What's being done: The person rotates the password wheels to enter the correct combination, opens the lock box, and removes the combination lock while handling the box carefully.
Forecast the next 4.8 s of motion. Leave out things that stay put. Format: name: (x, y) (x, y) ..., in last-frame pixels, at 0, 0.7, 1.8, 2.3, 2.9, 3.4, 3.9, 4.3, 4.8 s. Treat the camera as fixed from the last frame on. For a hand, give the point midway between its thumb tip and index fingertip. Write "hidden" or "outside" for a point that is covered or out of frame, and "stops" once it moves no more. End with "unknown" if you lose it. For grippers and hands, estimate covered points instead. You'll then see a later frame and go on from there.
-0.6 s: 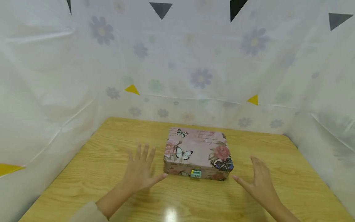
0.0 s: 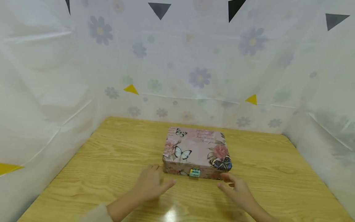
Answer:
left hand: (170, 176) (188, 178) (193, 177) stops
right hand: (219, 179) (207, 179) (202, 177) stops

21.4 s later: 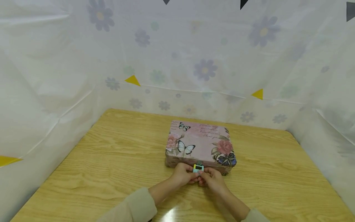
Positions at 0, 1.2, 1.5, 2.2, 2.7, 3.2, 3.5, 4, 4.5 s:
small teal and yellow combination padlock: (199, 170) (198, 170) (199, 170) (199, 170) (202, 172) (206, 179) (210, 181) (218, 181) (236, 181)
left hand: (200, 176) (198, 169) (198, 169) (197, 168) (201, 170) (206, 177) (209, 179) (217, 181) (234, 182)
right hand: (201, 172) (201, 170) (202, 170) (203, 170) (207, 172) (211, 179) (215, 181) (221, 183) (241, 182)

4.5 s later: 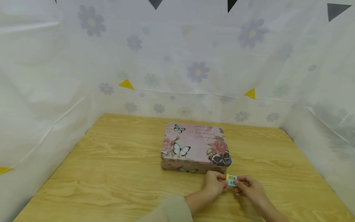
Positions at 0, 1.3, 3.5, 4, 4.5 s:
small teal and yellow combination padlock: (232, 181) (244, 165) (238, 162) stops
left hand: (230, 181) (246, 172) unknown
right hand: (237, 181) (249, 166) (247, 162) (250, 163) (250, 165)

